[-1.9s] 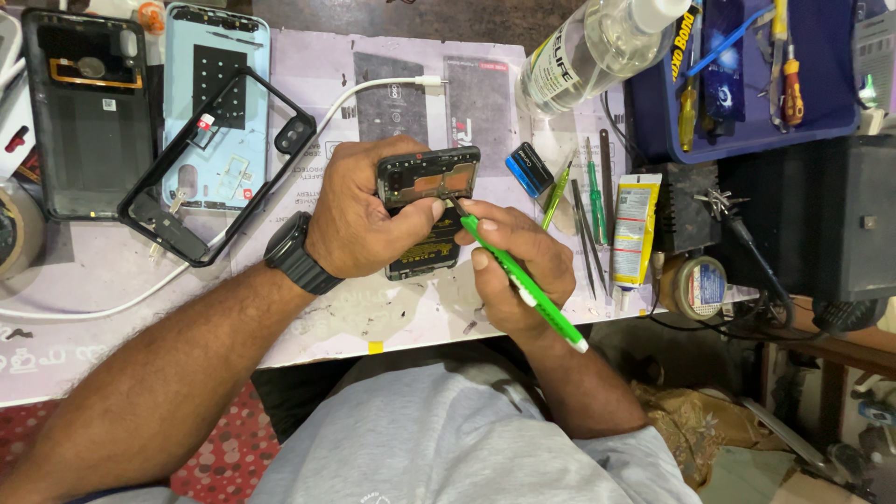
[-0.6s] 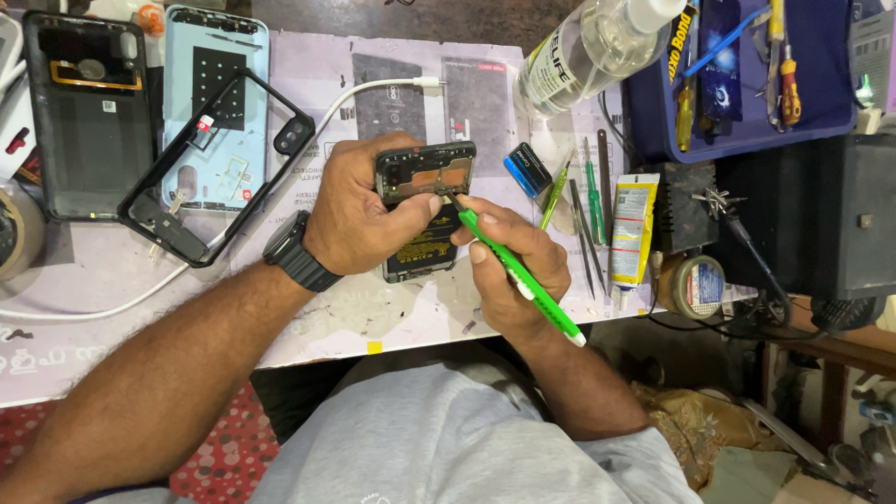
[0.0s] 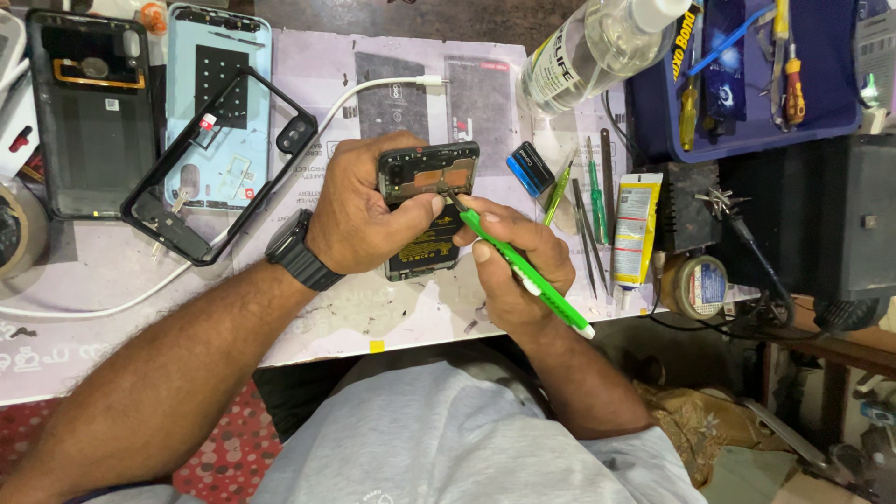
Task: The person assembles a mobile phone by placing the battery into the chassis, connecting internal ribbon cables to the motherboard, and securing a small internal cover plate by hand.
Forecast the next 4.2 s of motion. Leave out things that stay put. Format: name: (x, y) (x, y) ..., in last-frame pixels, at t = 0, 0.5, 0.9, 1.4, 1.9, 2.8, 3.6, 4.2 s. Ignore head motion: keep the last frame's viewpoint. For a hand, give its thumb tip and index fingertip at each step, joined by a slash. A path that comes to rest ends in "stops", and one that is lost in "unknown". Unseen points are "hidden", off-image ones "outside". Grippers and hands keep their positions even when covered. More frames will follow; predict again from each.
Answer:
opened black smartphone with battery: (426, 210) (424, 209) (423, 210) (424, 208) (431, 210) (447, 223) (448, 223) (443, 215)
green utility knife: (524, 270) (512, 279) (505, 283) (502, 282) (560, 234) (595, 223) stops
left hand: (432, 197)/(436, 179) (433, 196)/(435, 176) (432, 195)/(432, 177) (430, 195)/(435, 178) (436, 198)/(438, 181) (443, 235)/(450, 210) (446, 231)/(449, 205) (447, 224)/(435, 162)
right hand: (479, 247)/(488, 221) (473, 247)/(480, 226) (469, 243)/(473, 226) (467, 243)/(473, 226) (578, 216)/(565, 190) (470, 225)/(479, 207) (469, 226)/(479, 210) (467, 223)/(472, 207)

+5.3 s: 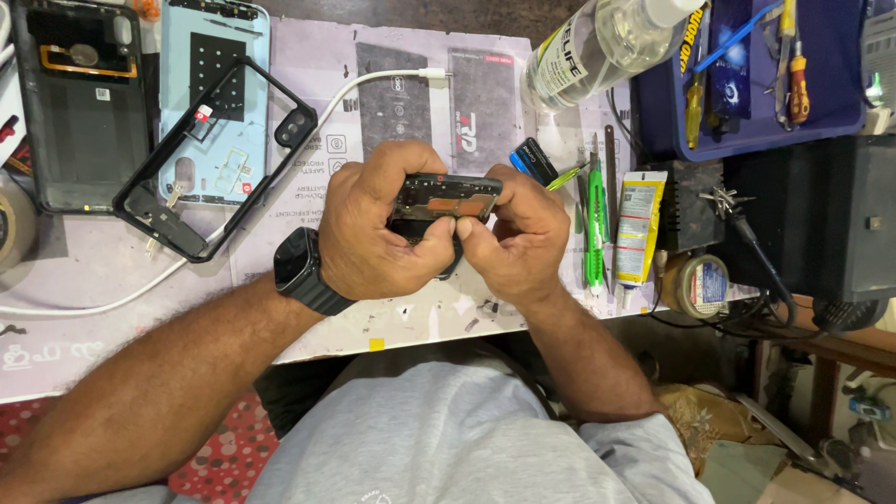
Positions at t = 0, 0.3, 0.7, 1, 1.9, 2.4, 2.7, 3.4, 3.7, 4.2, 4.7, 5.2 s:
green utility knife: (595, 221) (595, 221) (595, 221) (600, 205) (549, 210) (522, 229) (519, 220) (517, 221) (518, 217) (518, 215) (517, 250) (481, 251)
left hand: (445, 220)/(433, 168) (445, 220)/(435, 170) (452, 210)/(440, 159) (434, 198)/(419, 150) (430, 179)/(429, 136) (427, 181)/(427, 139) (428, 183)/(427, 140) (425, 181)/(424, 137) (426, 182)/(425, 138) (425, 181)/(425, 139) (425, 176)/(424, 135) (421, 179)/(417, 134)
right hand: (459, 217)/(467, 206) (460, 219)/(470, 210) (468, 217)/(477, 196) (573, 206)/(598, 175) (543, 234)/(562, 199) (531, 237)/(527, 220) (531, 228)/(523, 210) (526, 226)/(519, 209) (526, 223)/(520, 206) (529, 218)/(520, 204) (524, 250)/(522, 235) (451, 200)/(456, 148)

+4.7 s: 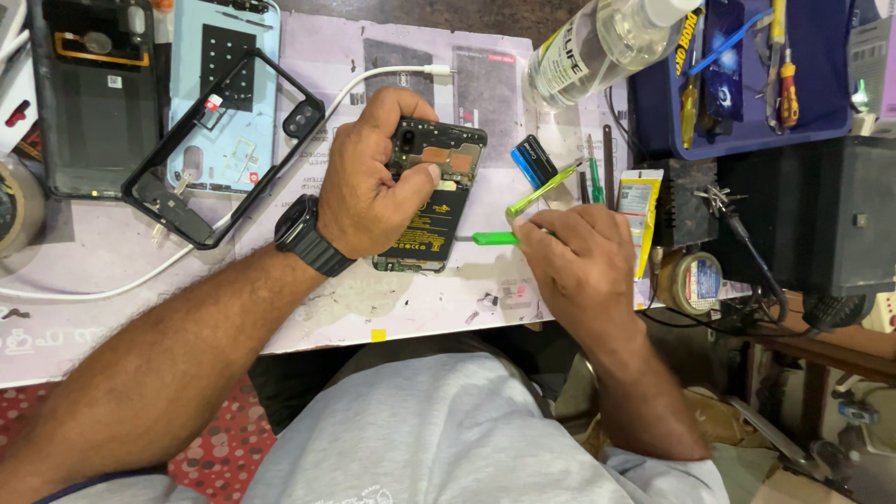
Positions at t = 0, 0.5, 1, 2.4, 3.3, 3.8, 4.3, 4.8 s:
opened black smartphone with battery: (431, 195) (427, 192) (427, 182) (430, 180) (430, 180) (431, 181) (435, 174) (436, 174)
green utility knife: (515, 238) (481, 234) stops
left hand: (426, 164)/(426, 124) (422, 167)/(419, 122) (427, 177)/(412, 116) (436, 181)/(413, 133) (436, 183)/(413, 131) (422, 185)/(411, 114) (434, 182)/(432, 113) (436, 185)/(438, 111)
right hand: (522, 239)/(520, 222) (451, 188)/(456, 137) (450, 185)/(450, 173) (451, 185)/(454, 176) (451, 186)/(453, 176) (466, 184)/(494, 151) (464, 166)/(469, 147) (471, 173)/(467, 152)

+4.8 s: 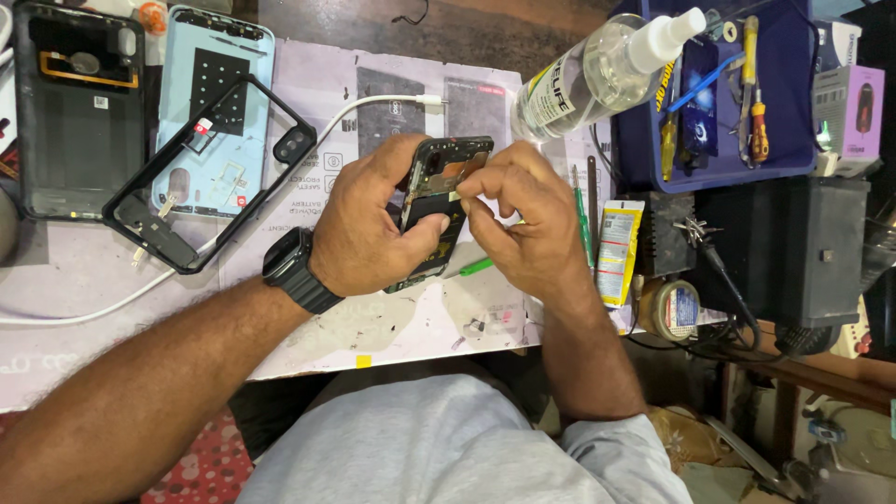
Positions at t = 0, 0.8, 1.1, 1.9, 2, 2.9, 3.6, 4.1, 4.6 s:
opened black smartphone with battery: (438, 207) (440, 211) (440, 210) (439, 208) (438, 208) (442, 214) (440, 210) (439, 213) (448, 234)
left hand: (437, 218)/(442, 149) (441, 224)/(449, 153) (440, 222)/(447, 152) (436, 217)/(442, 147) (437, 218)/(443, 149) (442, 224)/(451, 152) (437, 221)/(440, 150) (433, 210)/(431, 168) (441, 240)/(441, 202)
right hand: (470, 206)/(469, 188) (470, 212)/(477, 197) (471, 212)/(483, 203) (466, 201)/(474, 185) (467, 201)/(475, 186) (469, 201)/(475, 197) (471, 210)/(491, 192) (464, 218)/(465, 186) (472, 243)/(474, 221)

